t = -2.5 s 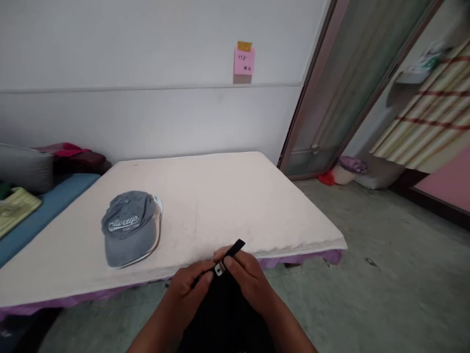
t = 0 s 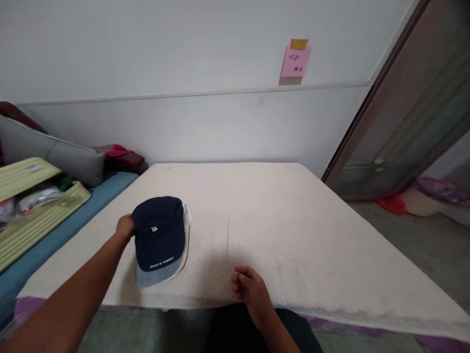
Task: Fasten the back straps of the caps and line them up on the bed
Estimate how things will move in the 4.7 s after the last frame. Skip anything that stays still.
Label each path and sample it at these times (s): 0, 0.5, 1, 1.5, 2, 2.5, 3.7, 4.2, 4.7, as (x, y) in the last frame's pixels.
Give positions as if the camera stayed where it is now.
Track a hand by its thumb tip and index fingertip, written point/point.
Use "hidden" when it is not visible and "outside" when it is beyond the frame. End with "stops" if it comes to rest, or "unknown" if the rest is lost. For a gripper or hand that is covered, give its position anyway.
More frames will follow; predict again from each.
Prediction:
right hand: (238, 273)/(237, 269) (239, 277)/(238, 274) (257, 291)/(255, 287) (330, 259)/(302, 269) (466, 250)/(358, 285) outside/(391, 314) (271, 310)/(262, 307) (270, 319)/(261, 316) (262, 317)/(255, 316)

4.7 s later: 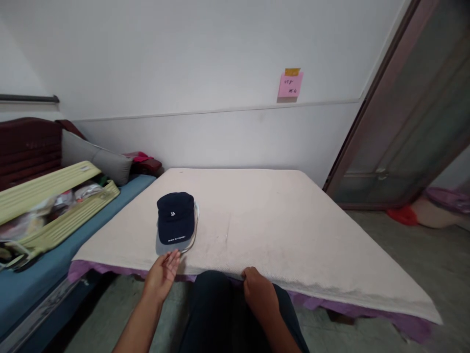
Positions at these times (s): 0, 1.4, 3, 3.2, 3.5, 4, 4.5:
navy baseball cap: (175, 216) (176, 214) (180, 201) (190, 197) (234, 204) (268, 231) (254, 232)
left hand: (171, 257)/(170, 254) (166, 244)/(167, 248) (186, 221)/(183, 223) (195, 220)/(190, 222) (236, 228)/(233, 231) (249, 233)/(254, 235) (239, 220)/(242, 219)
right hand: (250, 280)/(245, 280) (230, 286)/(224, 282) (251, 274)/(249, 275) (251, 266)/(249, 267) (264, 220)/(256, 224) (284, 222)/(281, 217) (274, 220)/(264, 219)

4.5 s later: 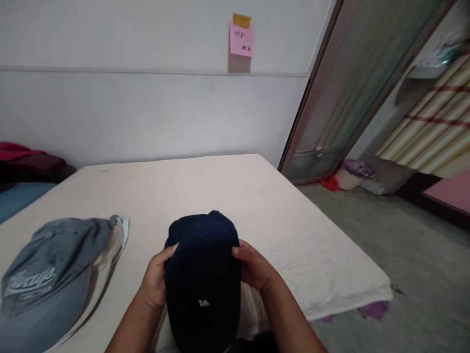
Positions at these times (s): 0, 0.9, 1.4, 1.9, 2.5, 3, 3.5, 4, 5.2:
navy baseball cap: (203, 277) (196, 300) (196, 299) (197, 305) (201, 309) (200, 311) (200, 314) (199, 319) (204, 324)
left hand: (182, 248)/(186, 247) (185, 270)/(191, 263) (188, 246)/(192, 244) (187, 242)/(193, 250) (194, 248)/(198, 253) (188, 253)/(196, 246) (193, 251)/(199, 254) (196, 255)/(201, 254) (203, 260)/(206, 260)
right hand: (233, 246)/(220, 243) (212, 254)/(211, 256) (213, 254)/(215, 253) (223, 235)/(223, 241) (221, 243)/(224, 249) (227, 235)/(232, 243) (211, 251)/(214, 255) (210, 254)/(212, 260) (210, 260)/(211, 262)

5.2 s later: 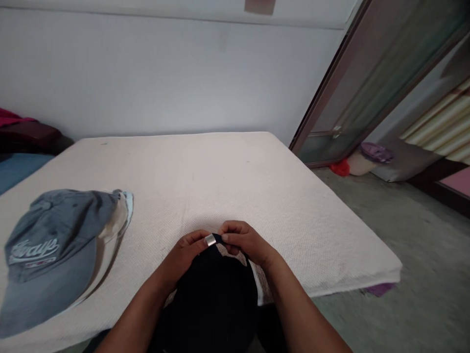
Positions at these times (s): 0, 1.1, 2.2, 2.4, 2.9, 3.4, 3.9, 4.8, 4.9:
left hand: (213, 238)/(216, 237) (216, 245)/(213, 255) (206, 234)/(210, 236) (208, 239)/(214, 242) (213, 244)/(217, 244) (221, 252)/(223, 246) (217, 245)/(225, 248) (222, 248)/(224, 251) (221, 248)/(223, 254)
right hand: (221, 238)/(221, 240) (221, 243)/(225, 244) (225, 232)/(221, 236) (225, 234)/(228, 238) (225, 238)/(228, 240) (221, 243)/(225, 252) (224, 235)/(223, 239) (223, 240)/(217, 237) (222, 241)/(217, 239)

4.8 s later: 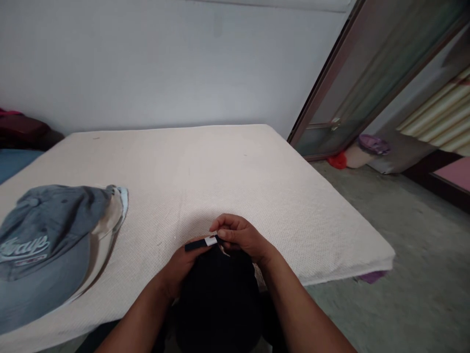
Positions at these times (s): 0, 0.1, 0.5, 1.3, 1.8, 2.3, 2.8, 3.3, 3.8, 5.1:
navy baseball cap: (218, 296) (218, 296) (218, 296) (218, 297) (217, 294) (198, 271) (231, 257) (195, 237) (181, 222) (285, 142)
left hand: (218, 242)/(220, 245) (217, 242)/(219, 247) (218, 243)/(222, 241) (211, 236)/(218, 248) (213, 237)/(215, 246) (176, 214)/(184, 222) (199, 245)/(209, 241) (148, 212)/(156, 196) (131, 209)/(139, 196) (196, 219)/(197, 215)
right hand: (218, 233)/(213, 231) (218, 234)/(213, 232) (216, 229)/(212, 233) (215, 236)/(213, 234) (218, 232)/(216, 232) (231, 230)/(224, 225) (248, 201)/(245, 199) (238, 211)/(228, 217) (230, 230)/(226, 231) (303, 163)/(302, 163)

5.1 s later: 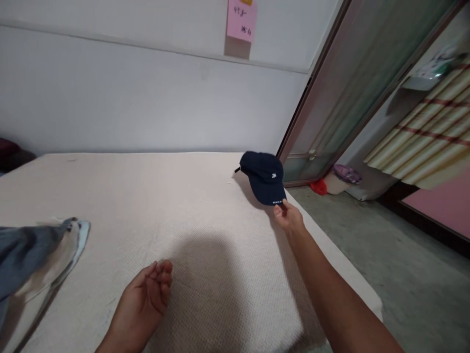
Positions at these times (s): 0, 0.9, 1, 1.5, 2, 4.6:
navy baseball cap: (264, 176) (258, 192) stops
grey "Always" baseball cap: (22, 257) (22, 257) (22, 257) (22, 257) (22, 257) (83, 329)
left hand: (162, 267)/(164, 261) (130, 278)/(126, 277) (118, 279)/(113, 278) (48, 293)/(36, 295) outside (58, 283)/(82, 266)
right hand: (282, 197)/(281, 197) (274, 216)/(275, 216) (272, 218)/(272, 217) (254, 231)/(256, 228) (248, 229)/(250, 229) (157, 303)/(147, 280)

